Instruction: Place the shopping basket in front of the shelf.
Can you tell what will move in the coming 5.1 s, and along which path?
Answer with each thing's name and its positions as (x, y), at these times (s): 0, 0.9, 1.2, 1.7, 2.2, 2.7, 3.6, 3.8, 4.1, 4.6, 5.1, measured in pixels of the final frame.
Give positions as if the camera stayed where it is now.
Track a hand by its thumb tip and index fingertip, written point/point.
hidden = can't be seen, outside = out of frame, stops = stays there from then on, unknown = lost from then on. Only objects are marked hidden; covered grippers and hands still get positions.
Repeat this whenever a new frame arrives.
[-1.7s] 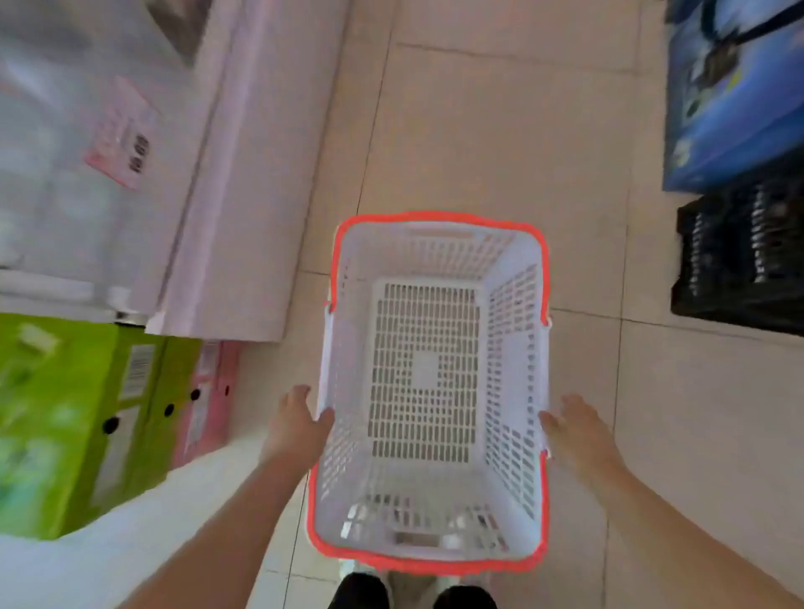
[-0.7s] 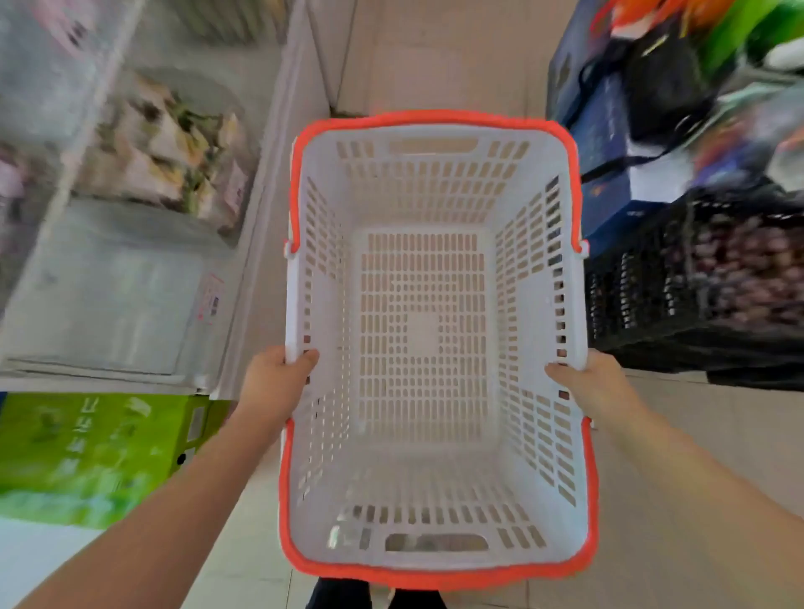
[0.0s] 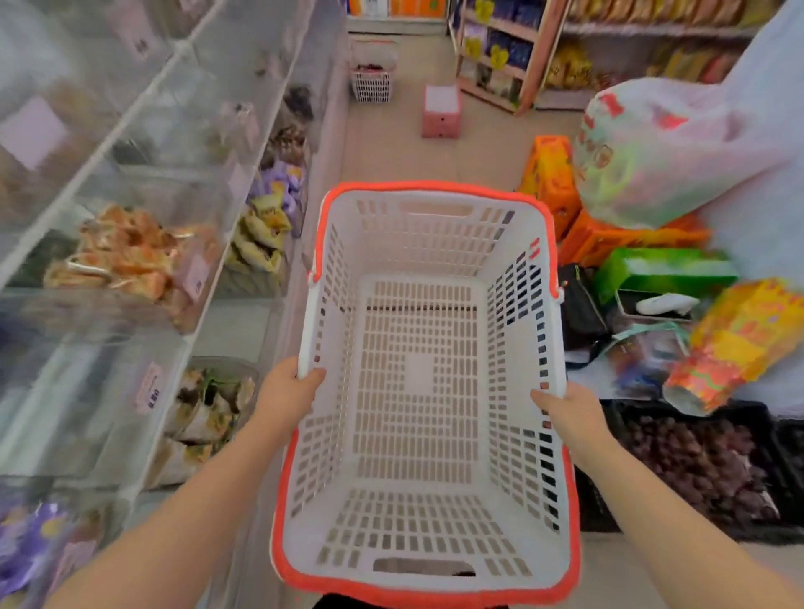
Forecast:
white shopping basket with orange handles: (427, 389) (430, 117) (419, 78) (422, 40) (414, 13) outside (380, 0) (377, 6) (379, 18) (380, 61) (380, 94)
left hand: (320, 367)/(323, 368) (372, 97)/(371, 105) (371, 53)/(369, 61) (381, 21)/(379, 28) outside outside outside outside outside/(388, 6) (387, 42)/(383, 46) (389, 74)/(385, 76)
right hand: (532, 391)/(529, 384) (490, 112)/(490, 113) (473, 74)/(473, 76) (465, 31)/(465, 31) (450, 2)/(450, 5) outside outside outside outside/(391, 3) (389, 40)/(389, 44) (392, 73)/(389, 72)

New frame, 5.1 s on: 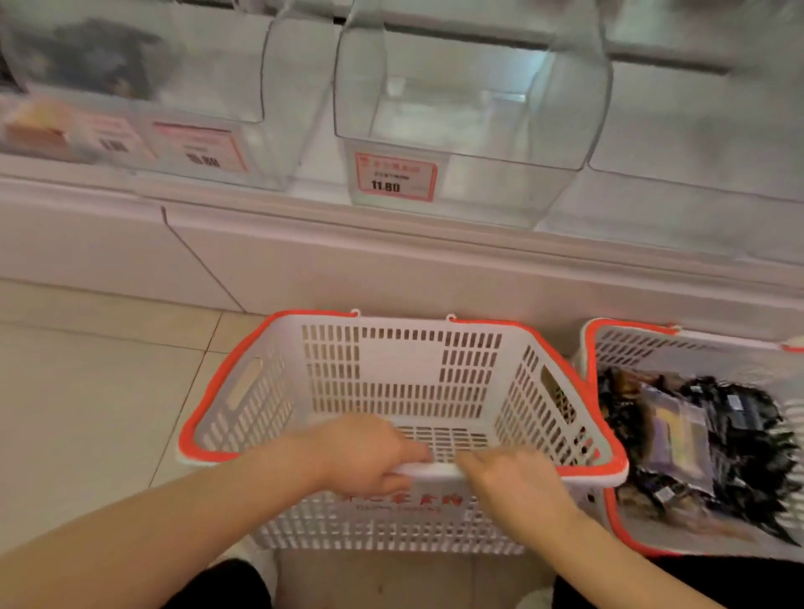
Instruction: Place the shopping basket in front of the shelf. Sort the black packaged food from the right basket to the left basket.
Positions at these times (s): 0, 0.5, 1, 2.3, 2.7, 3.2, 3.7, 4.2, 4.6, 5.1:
white shopping basket with orange handles: (400, 424) (398, 407) (396, 386) (379, 391) stops
clear and purple pastry packet: (676, 437) (676, 437) (676, 437) (600, 421) (556, 422) (528, 421) stops
handful of black snack packets: hidden hidden hidden hidden hidden (645, 428) (626, 443) (617, 461) (625, 442) (620, 394)
handful of black snack packets: hidden hidden hidden hidden hidden (673, 450) (708, 420) (667, 405) (657, 413) (692, 410)
left hand: (415, 473)/(426, 451) (429, 568)/(428, 533) (466, 527)/(466, 489) (655, 440)/(675, 431) (682, 436)/(645, 423) (687, 438)/(666, 410) (664, 449)/(656, 420) (656, 473)/(643, 435) (673, 454)/(668, 422) (683, 399)/(686, 373)
right hand: (479, 501)/(468, 481) (454, 556)/(458, 538) (499, 538)/(496, 509) (665, 460)/(653, 450) (690, 446)/(723, 453) (689, 456)/(705, 453) (729, 412)/(749, 410) (677, 402)/(707, 394) (663, 417)/(693, 403) (710, 407)/(734, 398)

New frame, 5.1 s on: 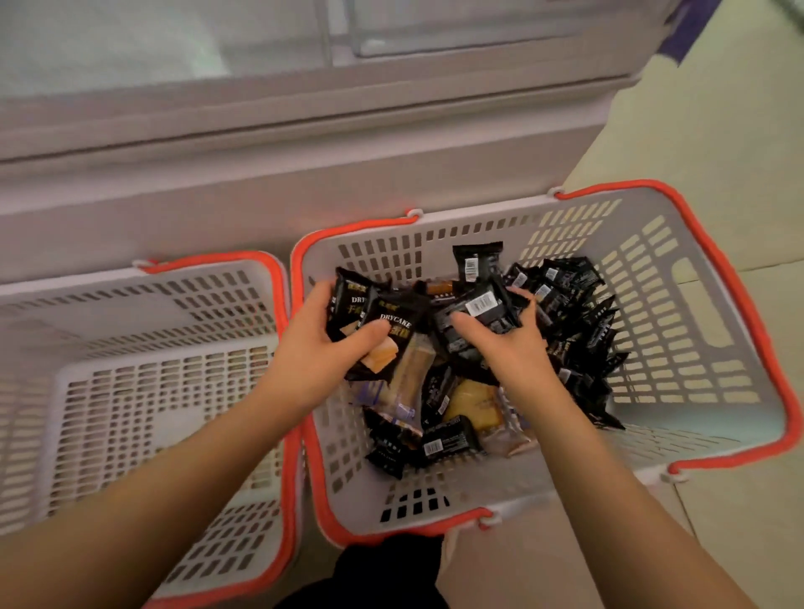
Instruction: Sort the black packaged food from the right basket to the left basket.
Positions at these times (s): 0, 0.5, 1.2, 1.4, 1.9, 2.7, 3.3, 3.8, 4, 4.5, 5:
clear and purple pastry packet: (371, 383) (371, 383) (371, 383) (427, 342) (532, 388) (544, 395) stops
handful of black snack packets: (374, 326) (173, 406) (230, 391) (230, 391) (230, 391) (230, 391) (230, 391) hidden hidden hidden hidden
handful of black snack packets: (477, 314) (229, 379) (240, 467) (240, 467) hidden hidden hidden hidden hidden hidden hidden
handful of black snack packets: hidden hidden hidden hidden (381, 318) (381, 325) (378, 326) (382, 319) (281, 317) (150, 467) (153, 422)
handful of black snack packets: hidden hidden hidden hidden hidden (415, 381) (447, 344) (431, 356) (391, 347) (187, 439) (195, 441)
left hand: (385, 321)/(371, 284) (146, 416)/(128, 412) (256, 426)/(278, 405) (314, 404)/(333, 390) (393, 356)/(393, 335) (401, 376)/(393, 350) (413, 359)/(392, 352) (402, 328)/(393, 300) (299, 296)/(288, 284) (167, 442)/(177, 444) (271, 376)/(302, 365)
right hand: (451, 314)/(491, 288) (125, 429)/(194, 356) (389, 374)/(379, 356) (376, 396)/(364, 365) (480, 409)/(465, 374) (421, 408)/(396, 384) (443, 357)/(462, 321) (425, 380)/(440, 342) (374, 351)/(402, 331) (202, 448)/(236, 385) (405, 370)/(404, 354)

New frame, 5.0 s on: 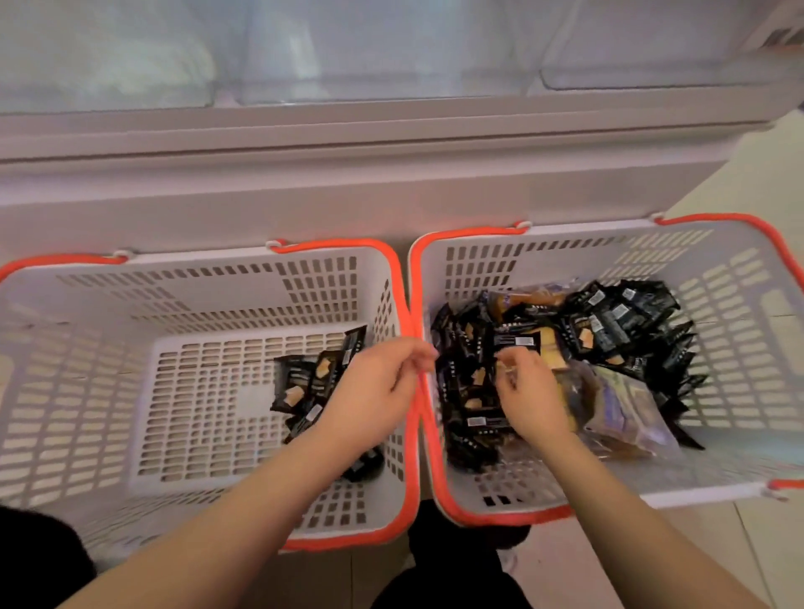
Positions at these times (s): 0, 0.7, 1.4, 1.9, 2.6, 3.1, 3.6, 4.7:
handful of black snack packets: hidden (479, 323) (467, 333) (467, 334) (355, 314) (307, 378) (324, 358) hidden
handful of black snack packets: hidden (504, 388) (474, 410) (525, 370) (430, 295) (339, 387) (354, 354) hidden
handful of black snack packets: hidden hidden hidden hidden hidden hidden (473, 397) (461, 379)
left hand: (411, 357)/(435, 351) (482, 351)/(498, 341) (454, 358)/(482, 342) (444, 362)/(471, 345) (367, 302)/(368, 293) (326, 371)/(319, 366) (475, 331)/(476, 318) (453, 328)/(449, 310)
right hand: (500, 370)/(497, 355) (517, 372)/(515, 350) (477, 449)/(458, 401) (507, 371)/(514, 348) (407, 296)/(415, 276) (337, 388)/(330, 352) (485, 366)/(486, 355) (458, 372)/(472, 356)

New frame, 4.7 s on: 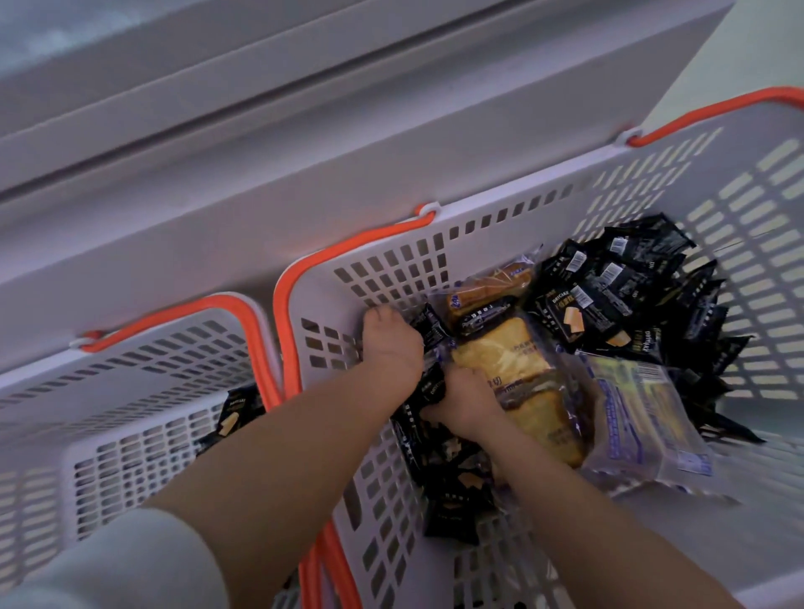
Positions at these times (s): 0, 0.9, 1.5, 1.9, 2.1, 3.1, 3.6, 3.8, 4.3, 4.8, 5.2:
handful of black snack packets: (421, 337) (428, 344) (388, 324) (184, 413) (194, 472) (173, 514) hidden hidden hidden hidden hidden
handful of black snack packets: (430, 408) (421, 433) (422, 417) (419, 388) (279, 423) (227, 508) hidden hidden hidden hidden hidden
handful of black snack packets: hidden hidden hidden hidden hidden hidden (442, 417) (433, 399) (427, 417) (446, 353) (445, 363)
handful of black snack packets: hidden hidden hidden hidden hidden (455, 497) (449, 495) (453, 469) (543, 333) (511, 335) (536, 325)
left hand: (399, 352)/(393, 327) (395, 337)/(408, 308) (407, 335)/(385, 285) (195, 408)/(176, 389) (208, 468)/(200, 461) (402, 421)/(412, 406) (411, 401)/(421, 396) (426, 407)/(454, 391) (420, 400)/(441, 387) (441, 344)/(434, 328) (444, 355)/(426, 334)
right hand: (419, 407)/(437, 375) (401, 446)/(423, 380) (400, 432)/(432, 380) (400, 397)/(424, 359) (241, 448)/(265, 367) (441, 505)/(461, 498) (449, 523)/(456, 495) (454, 491)/(448, 454) (543, 332)/(566, 306) (503, 331)/(563, 293) (517, 339)/(552, 317)

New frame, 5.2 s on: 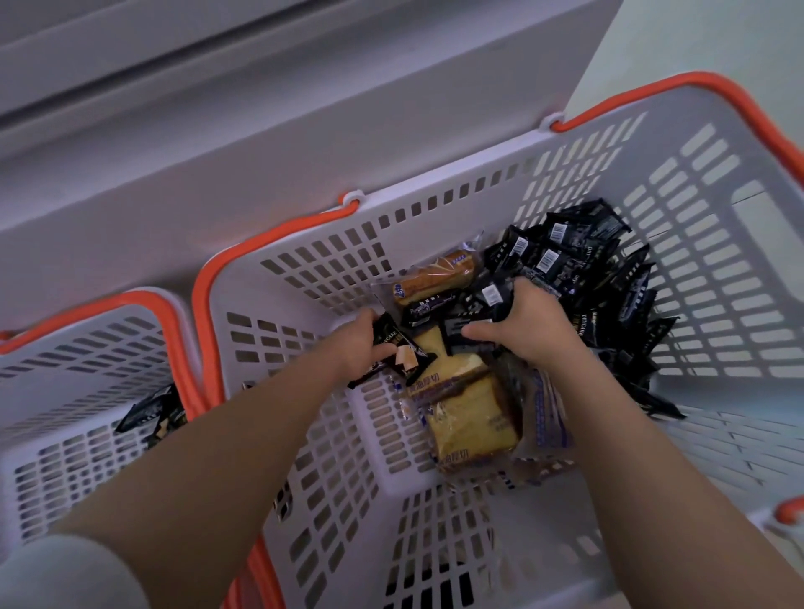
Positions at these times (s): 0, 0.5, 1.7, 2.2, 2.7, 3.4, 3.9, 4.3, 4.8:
handful of black snack packets: (394, 352) (447, 316) (399, 325) outside (139, 582) hidden hidden hidden hidden
handful of black snack packets: (484, 311) (523, 294) (506, 313) (112, 415) (151, 496) (155, 435) hidden hidden hidden
handful of black snack packets: hidden hidden hidden hidden hidden (477, 317) (503, 303) (520, 263) (531, 276)
handful of black snack packets: hidden hidden hidden hidden hidden (551, 316) (550, 292) (560, 254) (598, 272)
left hand: (393, 344)/(377, 324) (453, 323)/(443, 292) (424, 338)/(398, 303) outside (163, 575)/(167, 529) (450, 347)/(465, 327) (476, 335)/(505, 304) (538, 290)/(511, 236) (540, 299)/(516, 242)
right hand: (460, 326)/(495, 303) (493, 304)/(554, 271) (469, 329)/(528, 276) outside/(47, 403) (98, 548)/(96, 512) (555, 309)/(565, 287) (540, 315)/(563, 290) (536, 268)/(575, 230) (576, 279)/(624, 246)

